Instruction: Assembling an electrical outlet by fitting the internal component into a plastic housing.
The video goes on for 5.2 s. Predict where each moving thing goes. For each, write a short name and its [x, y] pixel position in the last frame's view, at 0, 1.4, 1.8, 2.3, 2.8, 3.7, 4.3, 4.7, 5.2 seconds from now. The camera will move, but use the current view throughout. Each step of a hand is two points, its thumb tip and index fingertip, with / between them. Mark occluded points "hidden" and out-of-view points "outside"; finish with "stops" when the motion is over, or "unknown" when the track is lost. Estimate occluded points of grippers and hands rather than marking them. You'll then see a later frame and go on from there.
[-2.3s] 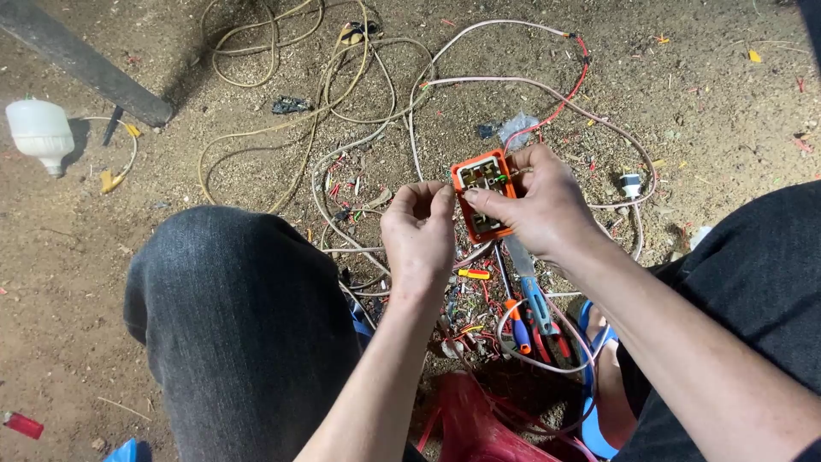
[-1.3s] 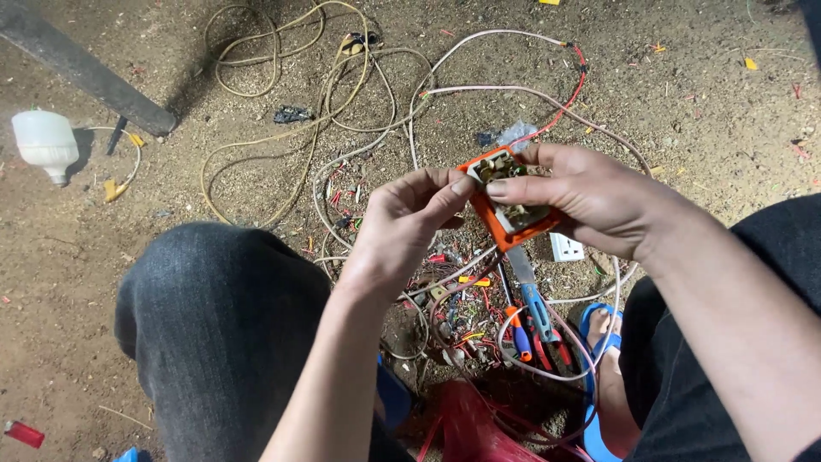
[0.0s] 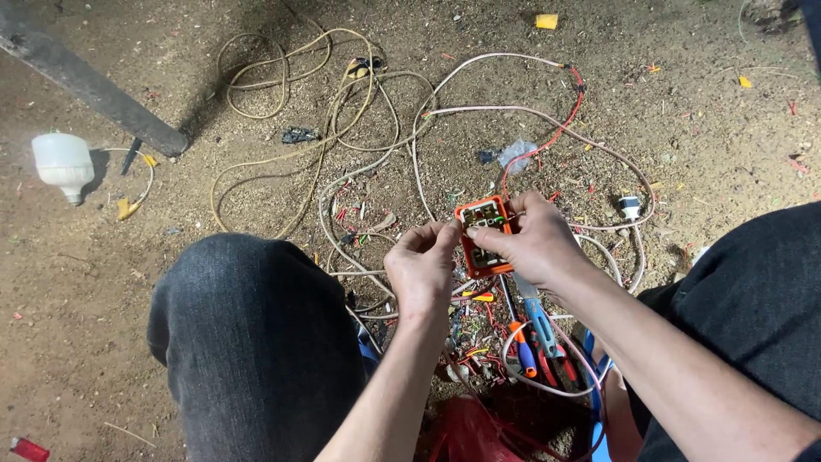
left hand: [458, 227]/[450, 231] [467, 219]/[458, 226] [463, 221]/[451, 224] [457, 216]/[454, 215] [463, 220]/[453, 233] [460, 222]/[450, 219] [456, 226]/[454, 224] [458, 217]/[462, 217] [466, 220]/[451, 229]
right hand: [466, 234]/[505, 214] [474, 231]/[497, 219] [472, 232]/[494, 220] [469, 229]/[490, 222] [469, 232]/[492, 224] [467, 235]/[495, 224] [456, 235]/[486, 222] [477, 226]/[493, 223] [473, 231]/[494, 227]

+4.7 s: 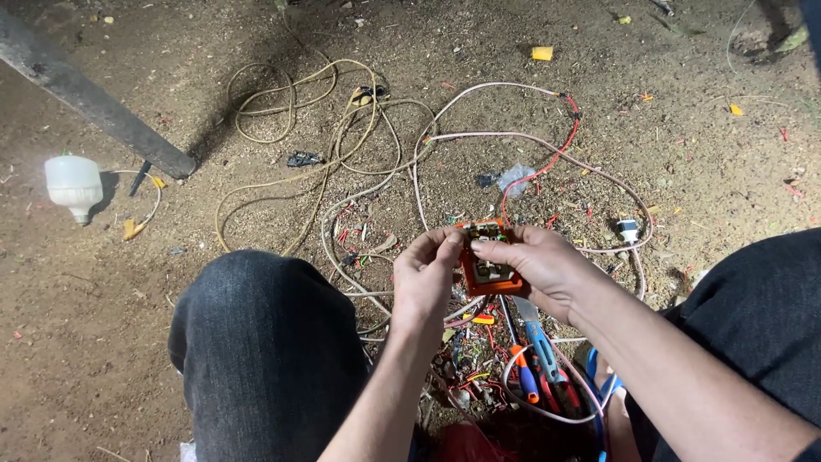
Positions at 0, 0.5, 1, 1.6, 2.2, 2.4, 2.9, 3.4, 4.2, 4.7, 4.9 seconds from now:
left hand: [460, 236]/[463, 236] [467, 239]/[452, 248] [465, 240]/[458, 240] [466, 241]/[456, 247] [460, 245]/[459, 244] [463, 246]/[455, 253] [466, 246]/[456, 247] [451, 243]/[456, 240] [457, 249]/[453, 253] [455, 248]/[456, 245] [456, 248]/[464, 243]

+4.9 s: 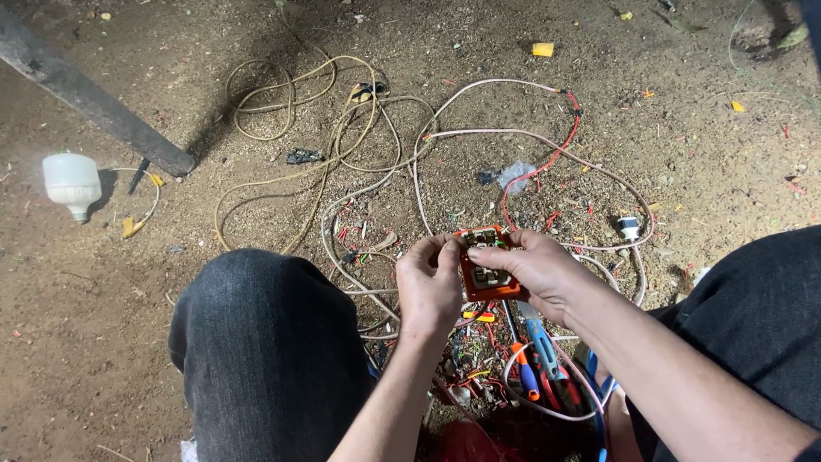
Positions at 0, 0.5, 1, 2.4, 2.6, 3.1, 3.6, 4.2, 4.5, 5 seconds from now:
left hand: [454, 247]/[463, 241] [464, 244]/[455, 248] [457, 245]/[458, 243] [460, 248]/[454, 245] [456, 244]/[454, 245] [457, 243]/[464, 251] [467, 247]/[455, 253] [459, 246]/[458, 246] [457, 244]/[458, 244] [454, 252]/[450, 256]

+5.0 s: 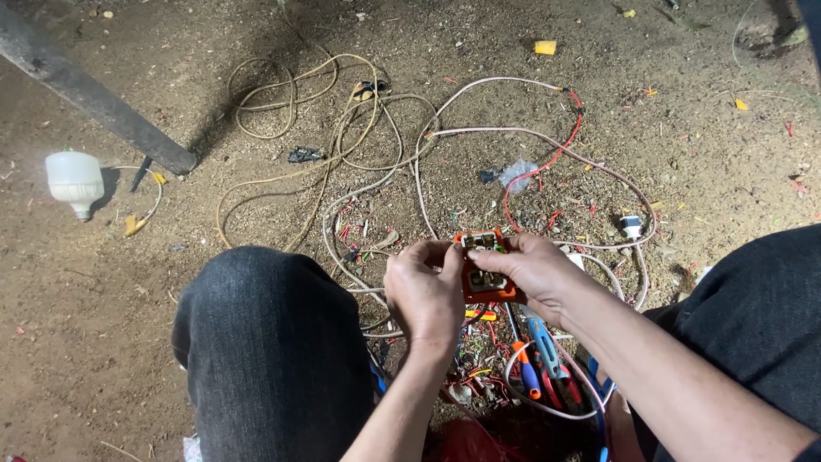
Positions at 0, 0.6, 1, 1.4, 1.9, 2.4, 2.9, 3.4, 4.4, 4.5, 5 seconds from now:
left hand: [455, 251]/[451, 254] [454, 247]/[456, 248] [460, 241]/[458, 243] [454, 236]/[458, 246] [459, 235]/[465, 242] [461, 236]/[465, 242] [467, 238]/[459, 247] [461, 240]/[454, 243] [459, 246]/[453, 246] [459, 245]/[455, 244] [458, 243]/[452, 239]

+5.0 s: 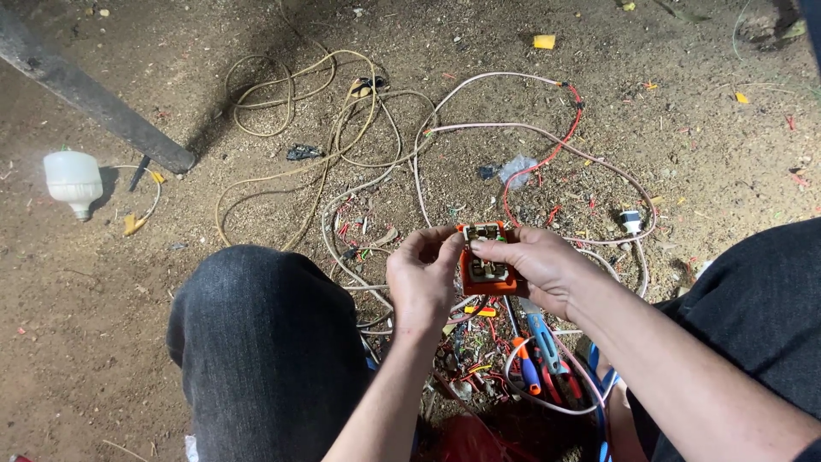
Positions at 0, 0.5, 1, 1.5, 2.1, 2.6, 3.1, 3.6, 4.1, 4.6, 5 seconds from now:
right hand: [476, 245]/[493, 246] [464, 255]/[487, 247] [479, 241]/[493, 241] [480, 245]/[494, 244] [477, 246]/[493, 245] [483, 241]/[493, 242] [484, 232]/[489, 238] [478, 229]/[483, 236] [479, 241]/[490, 239] [478, 238]/[490, 235] [457, 247]/[469, 235]

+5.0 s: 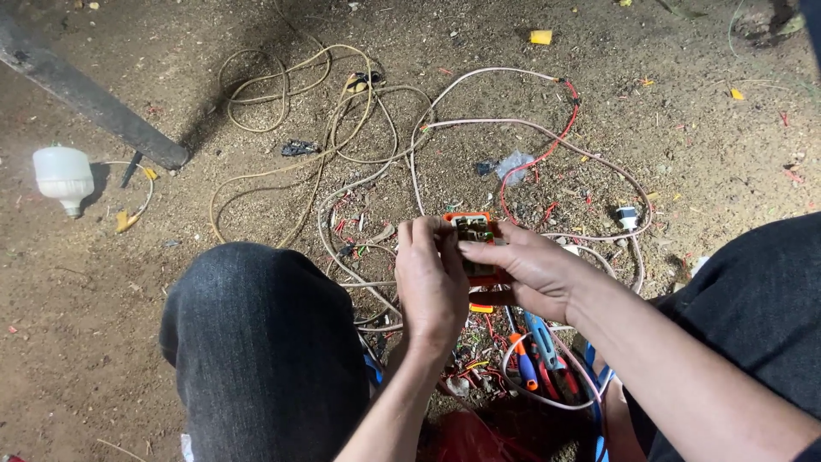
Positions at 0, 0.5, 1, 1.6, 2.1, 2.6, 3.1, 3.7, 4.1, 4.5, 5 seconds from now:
orange outlet housing with socket insert: [476, 248] [475, 243] [476, 245] [476, 237] [484, 221] [478, 219] [476, 209] [474, 211] [472, 207] [472, 209] [470, 214]
left hand: [447, 237]/[450, 230] [449, 242]/[449, 239] [458, 245]/[461, 248] [458, 241]/[460, 237] [461, 228]/[462, 226] [458, 207]/[453, 208] [458, 211]/[454, 208] [454, 213]/[456, 217] [458, 209]/[441, 202] [456, 210]/[444, 205] [459, 212]/[437, 201]
right hand: [455, 245]/[467, 232] [452, 272]/[477, 210] [504, 288]/[477, 214] [491, 275]/[487, 198] [482, 261]/[478, 190] [481, 256]/[473, 185] [482, 246]/[483, 171] [483, 249]/[483, 171] [472, 239]/[477, 165] [471, 244]/[476, 168] [465, 252]/[473, 175]

